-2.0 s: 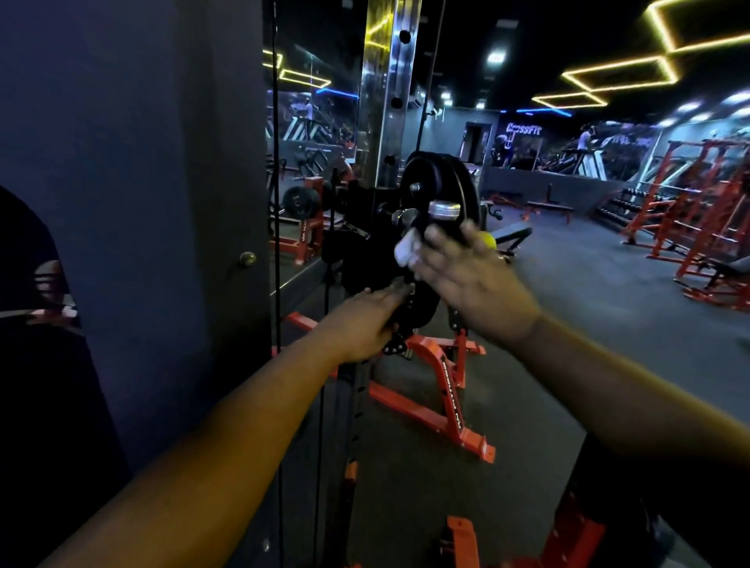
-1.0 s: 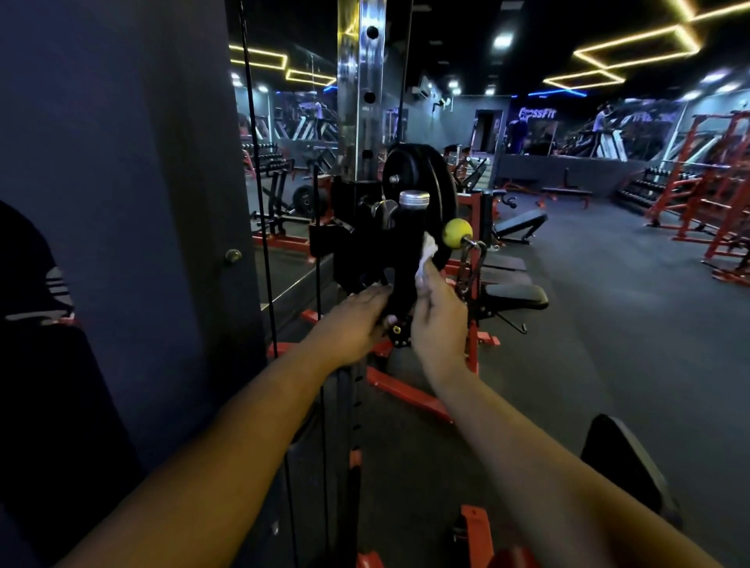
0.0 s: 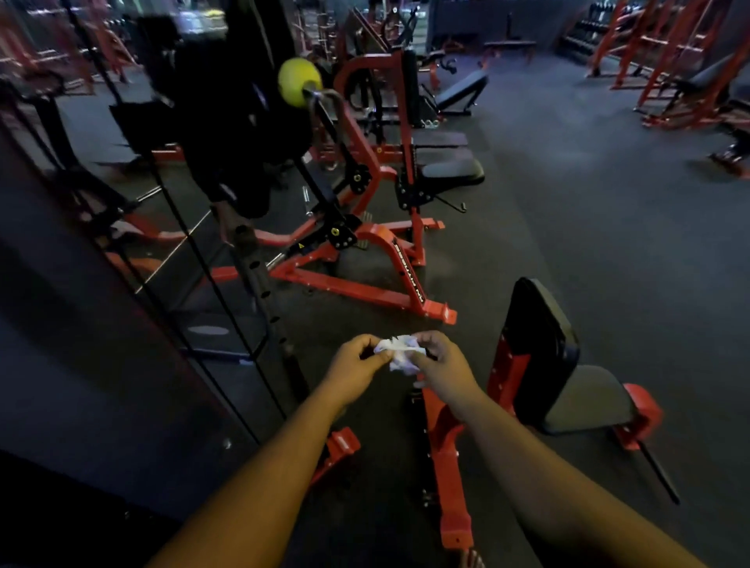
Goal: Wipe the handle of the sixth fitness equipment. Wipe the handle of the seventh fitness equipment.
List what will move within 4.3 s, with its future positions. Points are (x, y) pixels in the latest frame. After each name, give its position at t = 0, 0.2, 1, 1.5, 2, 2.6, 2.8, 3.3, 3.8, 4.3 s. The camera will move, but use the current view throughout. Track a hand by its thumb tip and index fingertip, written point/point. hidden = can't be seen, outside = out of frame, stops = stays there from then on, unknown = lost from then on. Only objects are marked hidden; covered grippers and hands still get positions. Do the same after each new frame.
white cleaning wipe: (401, 353) (432, 335) (482, 268) (445, 233) (404, 203) (348, 157) (332, 150) (299, 150) (287, 140) (291, 124)
left hand: (389, 355)/(390, 354) (417, 334)/(420, 332) (472, 256)/(475, 257) (435, 231)/(437, 231) (396, 204)/(397, 210) (339, 150)/(340, 156) (318, 141)/(323, 148) (294, 140)/(273, 147) (279, 142)/(273, 123) (275, 119)/(273, 121)
right hand: (409, 353)/(410, 342) (450, 336)/(452, 347) (490, 269)/(486, 277) (456, 226)/(454, 232) (411, 185)/(409, 191) (361, 147)/(361, 155) (348, 143)/(348, 143) (312, 141)/(309, 137) (301, 137)/(299, 131) (305, 119)/(307, 120)

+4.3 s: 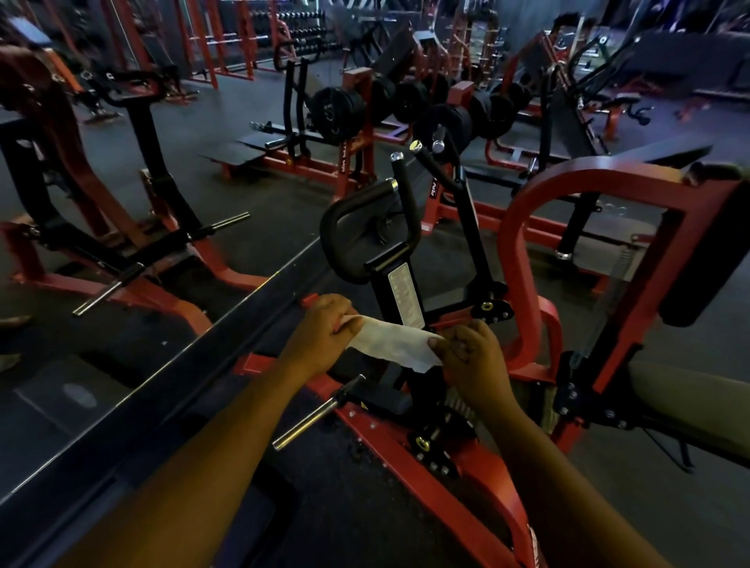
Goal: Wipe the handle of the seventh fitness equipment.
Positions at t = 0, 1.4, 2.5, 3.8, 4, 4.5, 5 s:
white cleaning wipe: (393, 343) (348, 288) (398, 165) (413, 158) (407, 180) (420, 189) (421, 208)
left hand: (357, 319)/(354, 315) (320, 269)/(336, 261) (387, 194)/(372, 186) stops
right hand: (433, 340)/(436, 346) (374, 279)/(358, 273) (411, 178)/(395, 162) (424, 168)/(414, 149) (414, 199)/(402, 179) (425, 202)/(415, 187) (430, 220)/(419, 203)

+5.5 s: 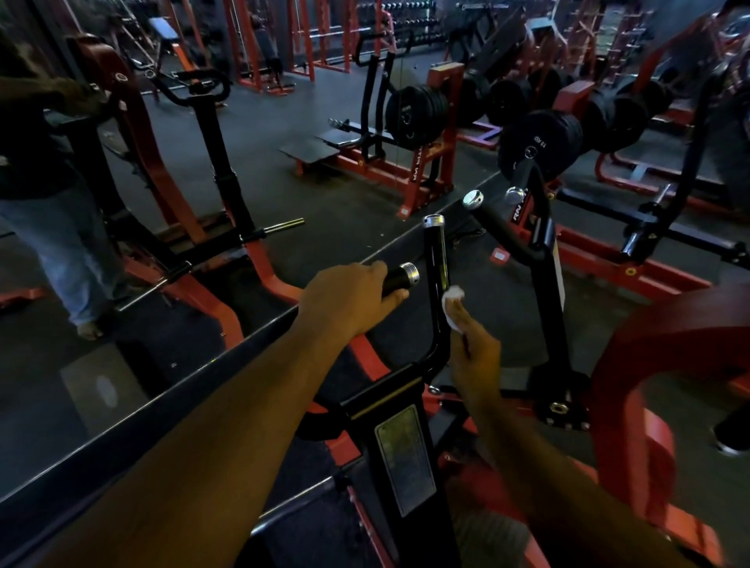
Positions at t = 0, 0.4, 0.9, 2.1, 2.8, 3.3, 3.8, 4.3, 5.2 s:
white cleaning wipe: (452, 306) (469, 282) (432, 361) (392, 273) (295, 310) (276, 337) (322, 350) (351, 395) (361, 280)
left hand: (404, 287)/(375, 275) (404, 286)/(374, 274) (403, 286)/(374, 274) (300, 350)/(291, 295) (285, 386)/(262, 320) (223, 347)/(238, 312) (283, 339)/(290, 301) (288, 346)/(289, 301) (294, 377)/(275, 310)
right hand: (455, 327)/(453, 299) (471, 266)/(461, 272) (445, 365)/(438, 378) (378, 303)/(369, 267) (287, 348)/(267, 316) (273, 387)/(257, 351) (333, 387)/(325, 343) (386, 415)/(365, 377) (345, 308)/(333, 283)

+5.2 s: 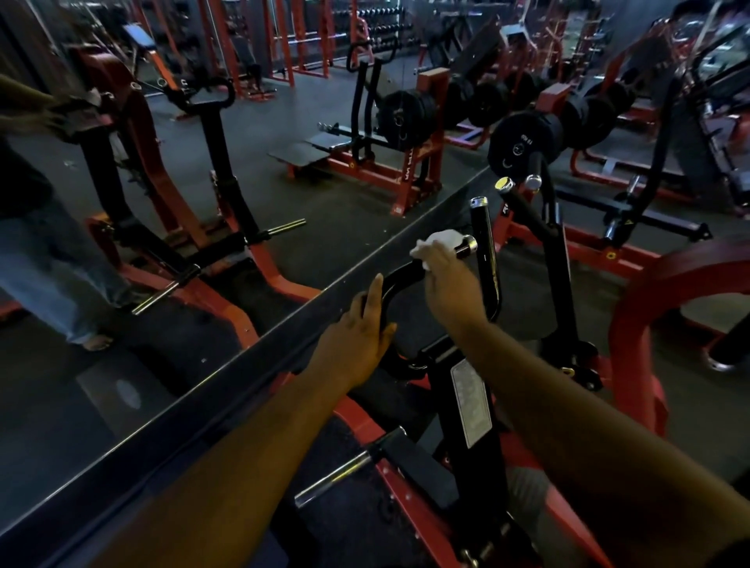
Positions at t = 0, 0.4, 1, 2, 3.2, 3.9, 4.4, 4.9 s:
white cleaning wipe: (439, 246) (369, 343) (412, 367) (440, 252) (425, 296) (477, 246) (421, 255) (476, 258)
left hand: (395, 324)/(377, 271) (361, 303)/(357, 268) (402, 289)/(393, 260) (399, 293)/(395, 261) (399, 293)/(395, 260) (400, 292)/(394, 259) (396, 297)/(389, 252) (437, 282)/(426, 244)
right hand: (428, 269)/(414, 251) (384, 371)/(367, 352) (431, 397)/(405, 377) (433, 286)/(421, 259) (439, 296)/(431, 284) (493, 255)/(488, 240) (446, 272)/(430, 248) (495, 277)/(479, 256)

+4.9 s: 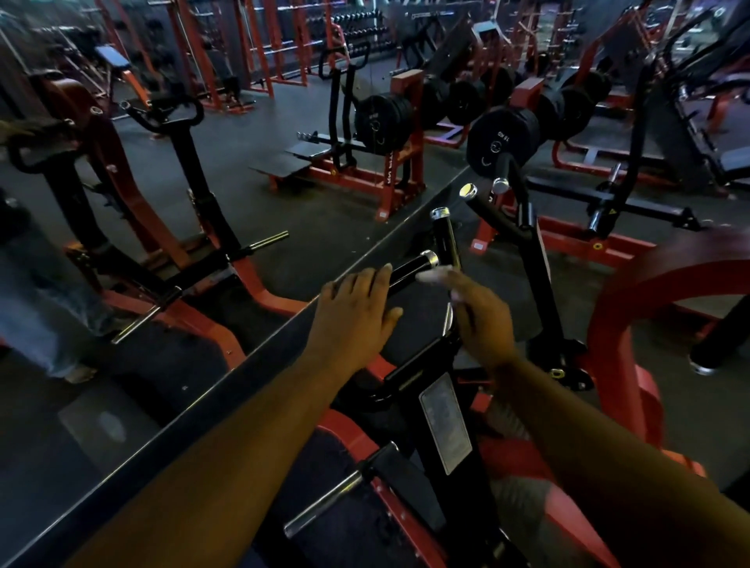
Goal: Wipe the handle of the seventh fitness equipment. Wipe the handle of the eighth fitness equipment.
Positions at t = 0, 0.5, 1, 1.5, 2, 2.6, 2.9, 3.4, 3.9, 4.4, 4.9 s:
white cleaning wipe: (435, 276) (457, 262) (471, 302) (492, 403) outside hidden hidden hidden outside outside outside
left hand: (394, 306)/(380, 265) (420, 279)/(402, 251) (418, 282)/(403, 248) (458, 357)/(460, 307) outside unknown
right hand: (456, 295)/(438, 274) (459, 299)/(442, 283) (469, 326)/(454, 300) (495, 409)/(490, 388) outside unknown

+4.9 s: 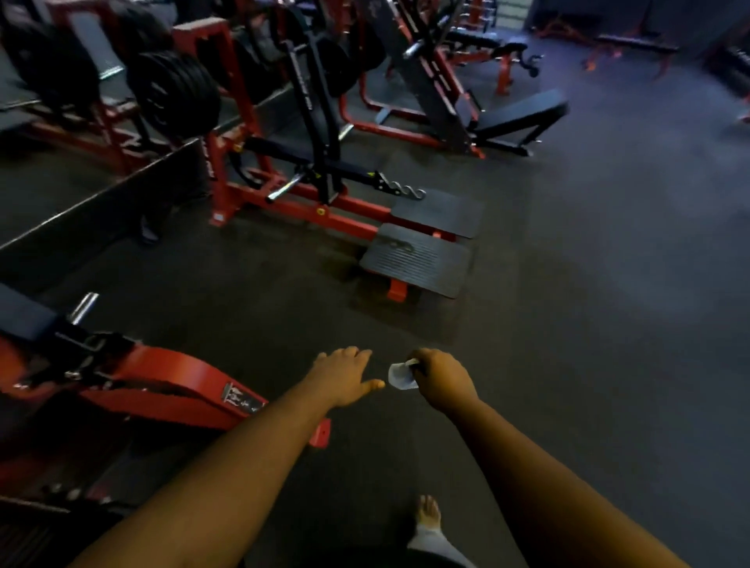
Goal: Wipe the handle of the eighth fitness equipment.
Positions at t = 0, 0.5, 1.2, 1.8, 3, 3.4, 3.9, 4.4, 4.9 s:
white cleaning wipe: (403, 375) (340, 263) (219, 198) (78, 182) outside outside outside outside outside
left hand: (381, 382)/(369, 346) (321, 280)/(296, 268) (208, 221)/(181, 222) (67, 199)/(32, 210) outside outside outside outside outside
right hand: (416, 366)/(407, 364) (344, 252)/(340, 252) (219, 193)/(216, 192) (69, 173)/(73, 174) outside outside outside outside outside

